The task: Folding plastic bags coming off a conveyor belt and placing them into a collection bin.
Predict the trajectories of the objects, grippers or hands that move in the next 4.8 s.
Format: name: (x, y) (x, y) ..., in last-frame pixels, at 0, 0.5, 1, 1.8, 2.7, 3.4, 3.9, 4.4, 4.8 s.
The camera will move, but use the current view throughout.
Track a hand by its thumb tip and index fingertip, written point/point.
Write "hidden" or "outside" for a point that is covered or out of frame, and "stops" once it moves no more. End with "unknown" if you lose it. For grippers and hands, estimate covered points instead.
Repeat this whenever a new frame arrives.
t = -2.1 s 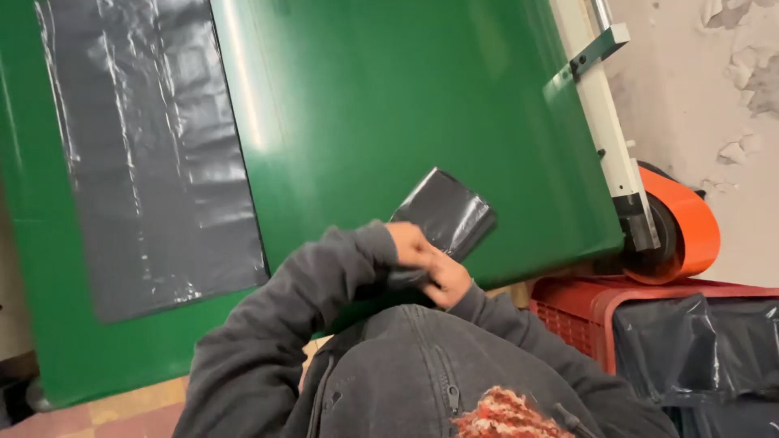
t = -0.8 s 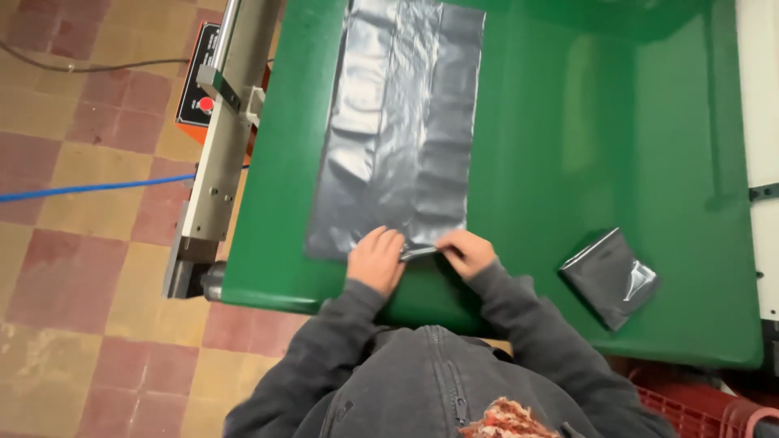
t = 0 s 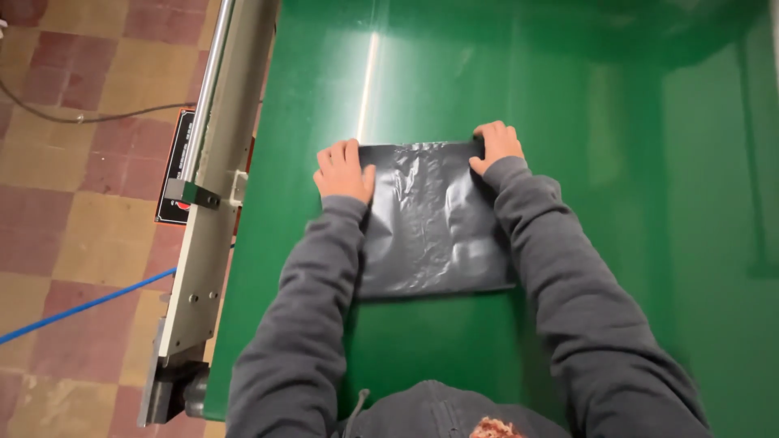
dark gray plastic bag: (432, 219) (413, 233) (423, 258) (562, 340) outside outside outside hidden hidden
dark gray plastic bag: hidden hidden hidden hidden hidden hidden outside (625, 269) (612, 236)
left hand: (371, 168)/(354, 143) (303, 206)/(359, 209) (379, 314)/(374, 309) (565, 371)/(564, 359) (672, 427)/(697, 418) outside outside (548, 359)/(559, 351) (564, 371)/(569, 340)
right hand: (474, 157)/(477, 134) (491, 256)/(485, 251) (409, 340)/(395, 317) (581, 349)/(601, 334) outside outside outside (646, 333)/(690, 339) (693, 287)/(697, 277)

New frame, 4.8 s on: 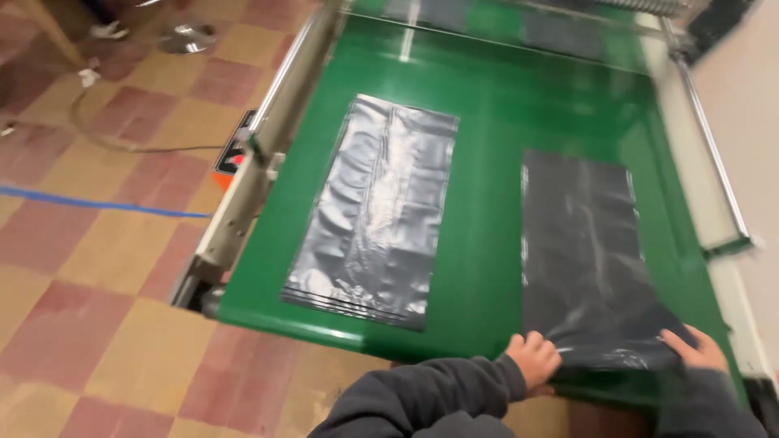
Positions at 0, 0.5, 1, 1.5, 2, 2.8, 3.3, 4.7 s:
dark gray plastic bag: (587, 262) (557, 260) (548, 244) (558, 235) (570, 268) (556, 294) stops
dark gray plastic bag: (377, 209) (377, 209) (377, 209) (377, 209) (377, 209) (377, 209) (355, 184) (408, 205)
left hand: (548, 391)/(551, 356) (511, 303)/(514, 298) (507, 188)/(496, 184) (501, 207)/(521, 228) (509, 266)/(493, 234) (536, 275)/(520, 276) (413, 287)/(393, 251) (365, 140)/(361, 136)
right hand: (664, 330)/(668, 325) (710, 377)/(677, 366) (600, 217)/(616, 213) (606, 219)/(612, 213) (608, 327)/(603, 312) (570, 322)/(562, 309) (460, 292)/(453, 273) (455, 137)/(457, 139)

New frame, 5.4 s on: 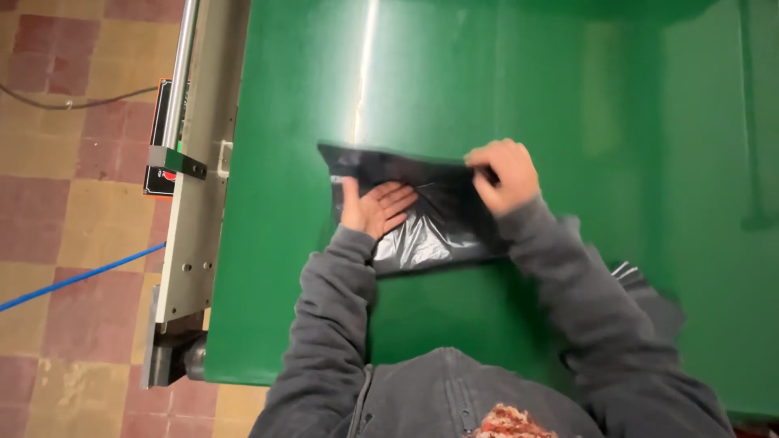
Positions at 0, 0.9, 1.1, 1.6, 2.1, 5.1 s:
dark gray plastic bag: (426, 209) (438, 251) (446, 240) (586, 303) (636, 343) hidden
left hand: (345, 174)/(400, 182) (409, 253)/(417, 272) (425, 228)/(410, 236) (601, 335)/(599, 323) (665, 351)/(648, 331) unknown
right hand: (478, 170)/(473, 163) (445, 319)/(435, 304) (481, 266)/(471, 257) (645, 337)/(675, 325) (726, 393)/outside outside

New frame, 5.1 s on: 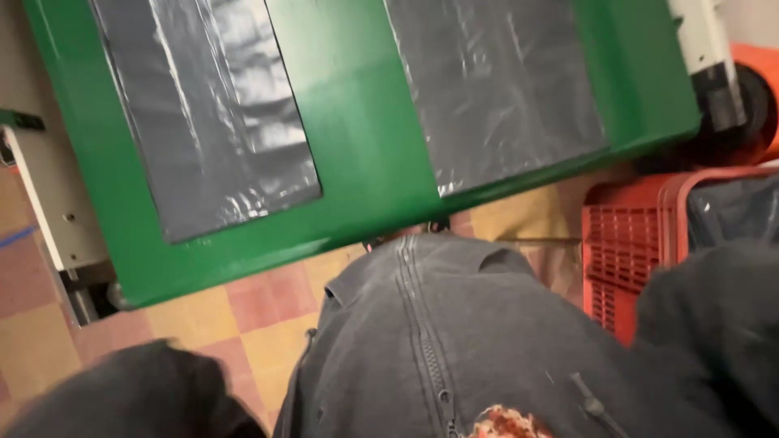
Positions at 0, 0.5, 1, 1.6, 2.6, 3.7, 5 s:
dark gray plastic bag: (499, 79) (454, 33) (470, 64) (435, 47) (445, 73) (479, 110) (487, 114)
dark gray plastic bag: (207, 103) (207, 103) (207, 103) (207, 103) (207, 103) (207, 103) (148, 100)
right hand: (667, 188)/(705, 164) (541, 124)/(573, 107) (601, 130)/(594, 126) outside (497, 75)/(498, 43) (487, 146)/(474, 140) (249, 220)/(216, 209)

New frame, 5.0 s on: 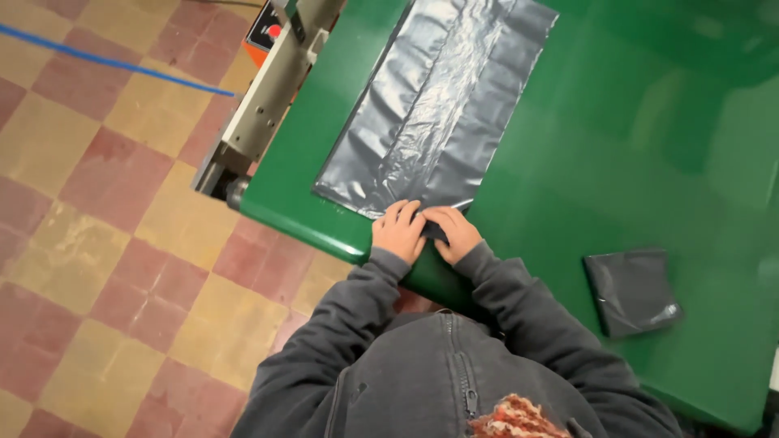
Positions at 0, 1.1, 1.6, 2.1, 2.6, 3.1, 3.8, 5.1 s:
dark gray plastic bag: (438, 103) (489, 128) (482, 140) (487, 160) (501, 200) (562, 231) (718, 311) outside
left hand: (422, 236)/(423, 210) (450, 73)/(441, 49) (389, 109)/(426, 118) (422, 203)/(422, 184) (477, 157)/(469, 187) (565, 203)/(561, 195) (734, 289)/(711, 265) outside
right hand: (438, 238)/(428, 213) (533, 91)/(541, 72) (539, 166)/(538, 155) (506, 208)/(504, 181) (504, 236)/(500, 232) (553, 252)/(550, 251) (742, 334)/outside outside

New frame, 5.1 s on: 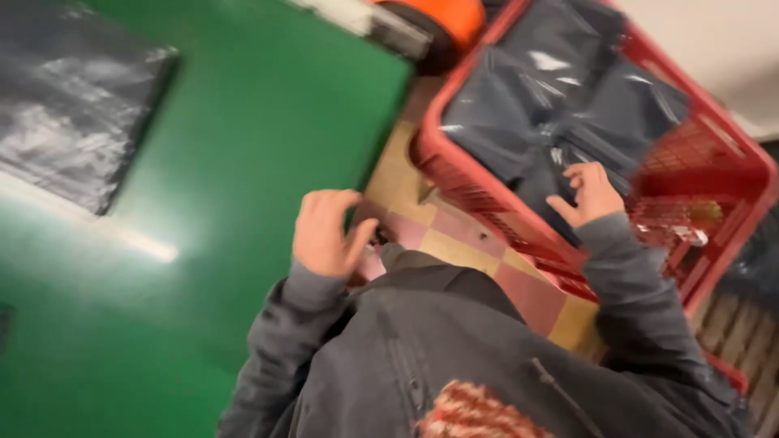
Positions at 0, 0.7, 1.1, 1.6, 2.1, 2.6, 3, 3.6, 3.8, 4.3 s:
dark gray plastic bag: (67, 103) (111, 140) (134, 121) (101, 144) (117, 168) (118, 127) (111, 157) (134, 179) (164, 176) (227, 141)
left hand: (367, 221)/(350, 197) (302, 249)/(267, 221) (296, 246)/(262, 224) (244, 263)/(232, 259) (14, 203)/(15, 200) outside (7, 180)/(86, 134) (198, 247)/(173, 237) (236, 232)/(233, 228) (214, 139)/(212, 148)
right hand: (557, 200)/(577, 175) (369, 146)/(367, 121) (338, 103)/(355, 71) (302, 98)/(289, 71) (177, 37)/(158, 43) (74, 17)/outside (85, 59)/(63, 50) (244, 164)/(208, 148) (251, 218)/(213, 205) (291, 120)/(277, 122)

